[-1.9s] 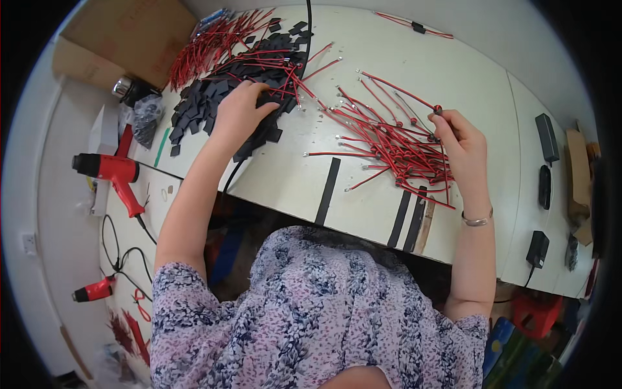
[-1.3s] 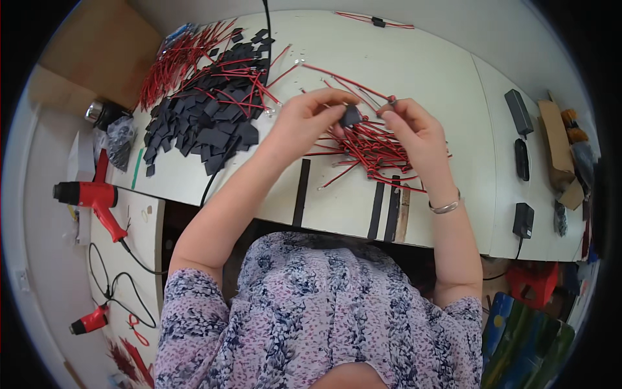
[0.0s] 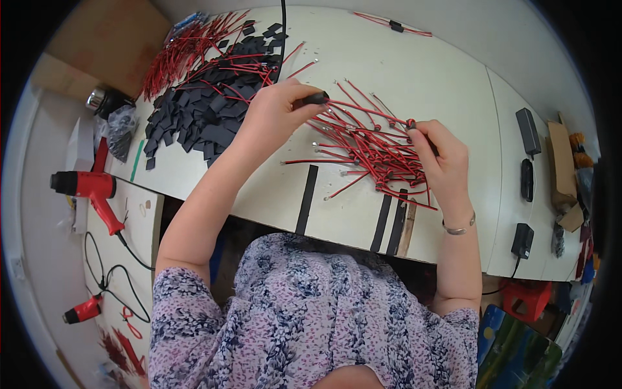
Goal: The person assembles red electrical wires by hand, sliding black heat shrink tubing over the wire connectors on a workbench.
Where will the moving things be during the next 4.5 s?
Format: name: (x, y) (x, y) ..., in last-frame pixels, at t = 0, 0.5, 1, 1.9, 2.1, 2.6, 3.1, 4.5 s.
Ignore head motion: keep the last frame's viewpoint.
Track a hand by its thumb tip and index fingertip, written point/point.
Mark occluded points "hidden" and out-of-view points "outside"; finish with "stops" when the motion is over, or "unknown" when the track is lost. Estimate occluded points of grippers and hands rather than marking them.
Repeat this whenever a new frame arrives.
red wire assembly with round component: (410, 124) (389, 145) (395, 128) (403, 41) (399, 33) (396, 29) stops
black heat shrink sleeve: (315, 99) (382, 145) (393, 126) (401, 41) (398, 33) stops
red wire assembly with round component: hidden hidden hidden (412, 137) (412, 137) (412, 137) (433, 109) (410, 117)
left hand: (320, 109)/(319, 96) (364, 152)/(382, 136) (397, 136)/(398, 119) (395, 160)/(398, 141) (393, 166)/(398, 151) (391, 156)/(394, 145) (274, 132)/(273, 117) (313, 115)/(311, 107)
right hand: (413, 133)/(415, 131) (389, 146)/(386, 143) (398, 136)/(391, 131) (411, 47)/(410, 43) (408, 36)/(406, 32) (419, 105)/(426, 110) (430, 115)/(433, 123) (409, 127)/(410, 129)

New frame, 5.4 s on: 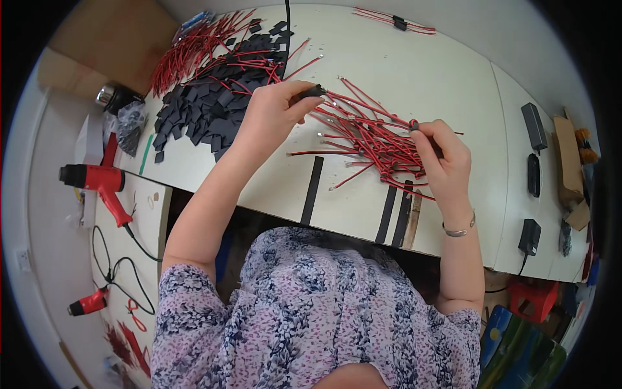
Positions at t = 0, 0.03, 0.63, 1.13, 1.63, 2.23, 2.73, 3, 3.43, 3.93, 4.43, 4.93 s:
red wire assembly with round component: (413, 125) (412, 125) (394, 142) (423, 114) (414, 131) (408, 116) (402, 28) (397, 26) stops
black heat shrink sleeve: (312, 92) (311, 93) (387, 141) (422, 113) (413, 131) (406, 115) (401, 28) stops
red wire assembly with round component: hidden hidden hidden hidden hidden hidden (411, 125) (411, 125) (411, 125) (425, 108) (427, 110) (419, 103)
black heat shrink sleeve: hidden hidden hidden hidden hidden hidden hidden hidden hidden (258, 132) (258, 132) (266, 103)
left hand: (318, 102)/(315, 93) (317, 103)/(314, 94) (376, 147)/(389, 130) (379, 129)/(375, 99) (410, 141)/(412, 119) (400, 133)/(393, 99) (399, 148)/(402, 135) (398, 152)/(401, 140) (393, 138)/(399, 130) (346, 109)/(353, 103) (247, 131)/(241, 117) (268, 104)/(270, 98)
right hand: (415, 133)/(419, 134) (414, 134)/(418, 135) (394, 142)/(394, 140) (426, 122)/(418, 119) (416, 132)/(410, 129) (420, 120)/(416, 115) (407, 34)/(407, 31) (406, 31)/(405, 27) (433, 59)/(433, 55) (431, 113)/(435, 114) (434, 110)/(435, 121) (416, 113)/(415, 116)

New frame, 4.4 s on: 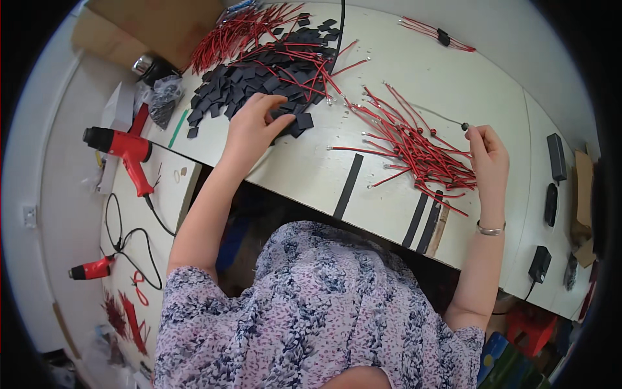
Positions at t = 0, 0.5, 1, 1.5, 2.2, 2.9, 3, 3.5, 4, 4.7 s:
red wire assembly with round component: (466, 126) (461, 119) (437, 131) (449, 135) (437, 134) (448, 137) (444, 134) (441, 126) (445, 44) (445, 45)
black heat shrink sleeve: (304, 122) (317, 94) (422, 138) (353, 97) (437, 134) (448, 136) (444, 134) (440, 126) (445, 43) (445, 45)
left hand: (290, 119)/(285, 105) (315, 96)/(317, 91) (413, 148)/(413, 126) (357, 110)/(352, 98) (422, 142)/(428, 124) (443, 148)/(446, 131) (441, 147)/(444, 131) (441, 150)/(439, 122) (433, 156)/(436, 142) (419, 114)/(421, 110)
right hand: (470, 128)/(470, 139) (456, 127)/(453, 131) (434, 139)/(435, 146) (448, 144)/(450, 146) (439, 143)/(435, 142) (447, 141)/(440, 139) (447, 140)/(440, 139) (449, 137)/(444, 136) (451, 51)/(451, 45) (434, 134)/(441, 132)

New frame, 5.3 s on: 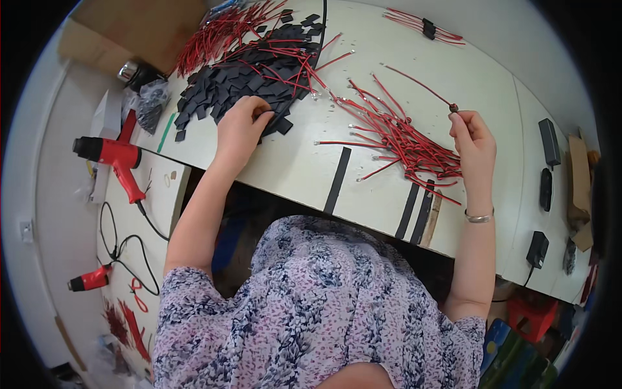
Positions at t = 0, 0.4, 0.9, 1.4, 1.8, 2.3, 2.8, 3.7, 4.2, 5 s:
red wire assembly with round component: (453, 108) (434, 117) (451, 116) (439, 126) (423, 130) (441, 123) (441, 130) (430, 40) stops
black heat shrink sleeve: hidden (421, 138) (377, 100) (340, 88) (413, 129) (437, 121) (439, 130) (429, 41) stops
red wire assembly with round component: hidden hidden hidden hidden hidden hidden hidden hidden (413, 134) (453, 107)
left hand: (269, 114)/(264, 106) (412, 127)/(416, 122) (380, 112)/(374, 96) (342, 100)/(338, 86) (395, 138)/(412, 123) (420, 138)/(422, 116) (436, 140)/(440, 123) (429, 155)/(430, 143) (408, 102)/(413, 101) (345, 115)/(347, 107)
right hand: (452, 117)/(452, 119) (426, 129)/(429, 131) (444, 125)/(444, 129) (438, 135)/(440, 137) (424, 139)/(423, 137) (441, 129)/(435, 131) (440, 133)/(433, 134) (440, 45)/(440, 40) (425, 133)/(429, 133) (454, 116)/(453, 115)

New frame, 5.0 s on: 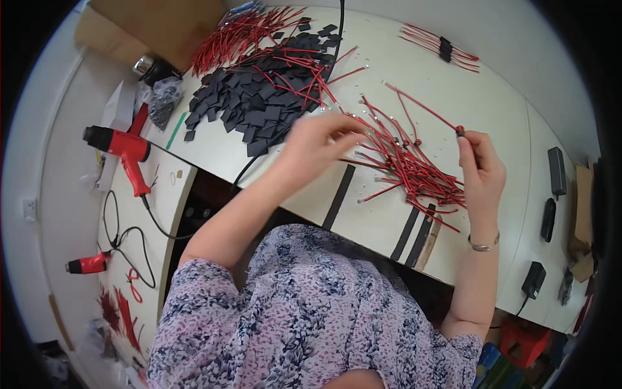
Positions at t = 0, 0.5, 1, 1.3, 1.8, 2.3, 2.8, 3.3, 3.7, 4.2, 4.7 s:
red wire assembly with round component: (460, 130) (457, 125) (446, 134) (456, 132) (445, 136) (445, 138) (427, 145) (428, 144) (438, 143) (442, 130) (444, 60)
black heat shrink sleeve: hidden hidden (429, 149) (365, 100) (344, 98) (340, 99) (365, 116) (428, 143) (437, 142) (441, 129) (443, 60)
left hand: (351, 132)/(353, 123) (280, 113)/(276, 106) (425, 162)/(425, 138) (369, 113)/(365, 97) (347, 108)/(344, 90) (342, 111)/(338, 92) (359, 126)/(367, 110) (414, 151)/(432, 136) (438, 153)/(440, 133) (431, 157)/(435, 133) (430, 163)/(433, 153)
right hand: (460, 140)/(460, 139) (456, 134)/(456, 132) (432, 143)/(438, 151) (454, 139)/(454, 145) (446, 143)/(448, 146) (446, 144)/(449, 148) (431, 154)/(433, 151) (433, 147)/(430, 149) (438, 143)/(428, 142) (451, 135)/(445, 131) (450, 67)/(451, 62)

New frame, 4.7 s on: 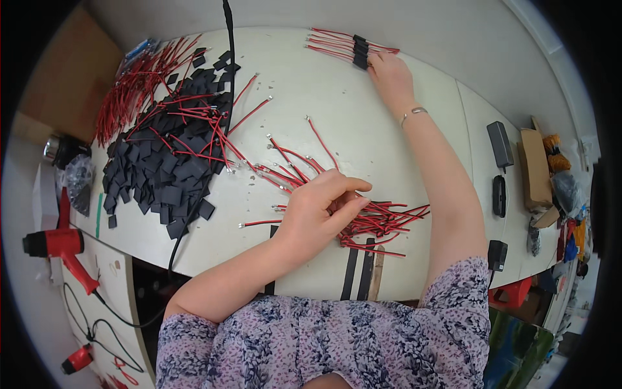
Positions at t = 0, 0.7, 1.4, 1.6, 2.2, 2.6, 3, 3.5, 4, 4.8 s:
red wire assembly with round component: hidden (341, 174) (377, 143) (372, 147) (351, 166) (370, 169) (339, 183) (328, 190) (347, 185) (359, 181)
black heat shrink sleeve: hidden hidden hidden (225, 171) (321, 181) (251, 158) (281, 173) (315, 188) (343, 185) (359, 180)
left hand: (360, 203)/(362, 189) (295, 160)/(302, 150) (205, 201)/(203, 191) (219, 173)/(223, 162) (320, 192)/(311, 169) (254, 170)/(245, 156) (283, 187)/(282, 170) (309, 196)/(317, 181) (331, 194)/(347, 174) (353, 194)/(356, 170)
right hand: (369, 69)/(370, 63) (351, 178)/(359, 178) (384, 151)/(376, 155) (375, 163)/(370, 159) (355, 179)/(357, 180) (373, 177)/(375, 178) (346, 194)/(347, 189) (340, 200)/(337, 191) (350, 185)/(345, 183) (360, 180)/(348, 180)

